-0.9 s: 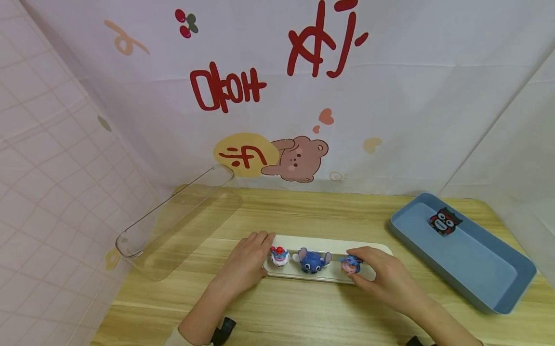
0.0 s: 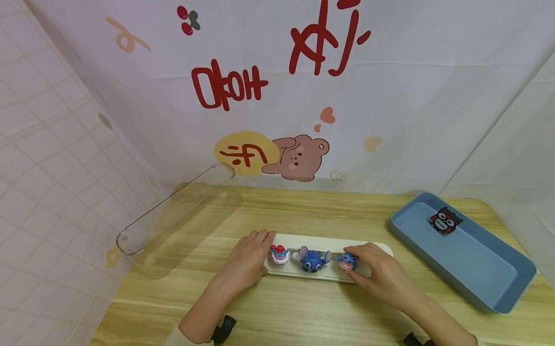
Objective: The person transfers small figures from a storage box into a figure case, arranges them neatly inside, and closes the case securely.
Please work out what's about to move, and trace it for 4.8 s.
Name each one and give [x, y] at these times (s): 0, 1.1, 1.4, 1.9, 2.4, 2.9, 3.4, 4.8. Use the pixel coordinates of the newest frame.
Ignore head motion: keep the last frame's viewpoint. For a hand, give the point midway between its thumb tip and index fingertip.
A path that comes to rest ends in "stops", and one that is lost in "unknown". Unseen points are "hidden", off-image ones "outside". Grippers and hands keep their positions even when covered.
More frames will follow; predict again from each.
right hand: [347, 263] [347, 264] [345, 263] [366, 244] [399, 222] [430, 204] [445, 203] [450, 214]

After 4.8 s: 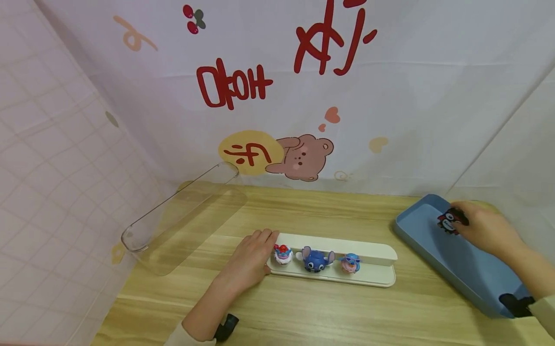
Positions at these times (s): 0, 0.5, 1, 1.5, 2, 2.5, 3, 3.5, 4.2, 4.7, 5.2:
black and red block figure: [452, 221] [452, 217] [448, 220] [442, 225] [427, 238] [407, 250] [391, 257] [380, 262] [377, 265] stops
right hand: [456, 216] [455, 214] [455, 219] [447, 225] [433, 239] [414, 253] [398, 260] [385, 265] [381, 267] stops

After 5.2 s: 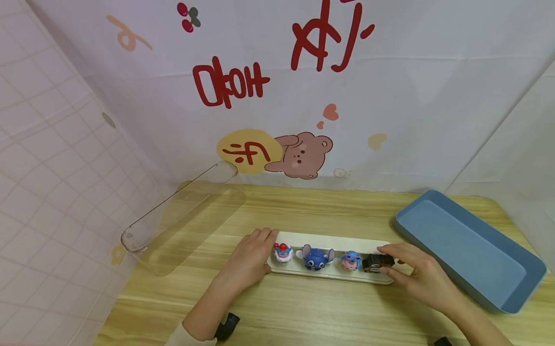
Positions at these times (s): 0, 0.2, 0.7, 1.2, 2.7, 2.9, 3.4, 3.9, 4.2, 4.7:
left hand: [274, 251] [274, 251] [274, 251] [274, 251] [266, 243] [261, 237] [233, 214] [194, 206] [178, 206] [169, 213]
right hand: [380, 263] [389, 260] [406, 252] [405, 263] [394, 276] stops

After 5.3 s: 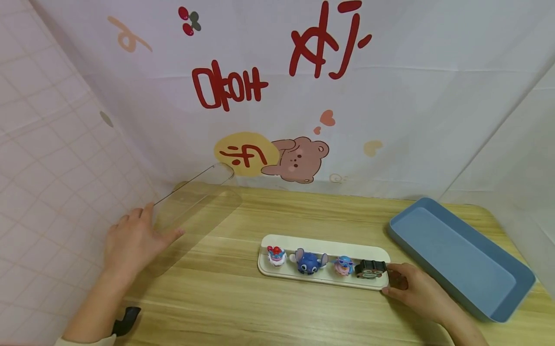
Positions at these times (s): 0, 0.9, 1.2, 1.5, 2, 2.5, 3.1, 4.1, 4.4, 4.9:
clear plastic case cover: [179, 216] [182, 217] [185, 215] [191, 212] [206, 201] [226, 193] [256, 191] [308, 201] [320, 208] [332, 220]
left hand: [166, 220] [168, 219] [168, 217] [174, 215] [187, 204] [205, 198] [232, 196] [271, 203] [282, 209] [297, 215]

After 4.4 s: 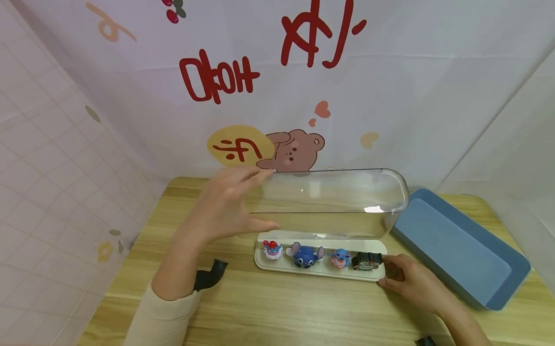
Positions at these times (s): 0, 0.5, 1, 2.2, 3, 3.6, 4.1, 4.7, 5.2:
clear plastic case cover: [315, 203] [327, 214] [334, 226] [336, 234] [334, 237] [332, 239] [332, 240] [331, 243] [329, 245]
left hand: [276, 204] [292, 210] [301, 218] [306, 228] [306, 230] [305, 232] [304, 233] [306, 236] [305, 239]

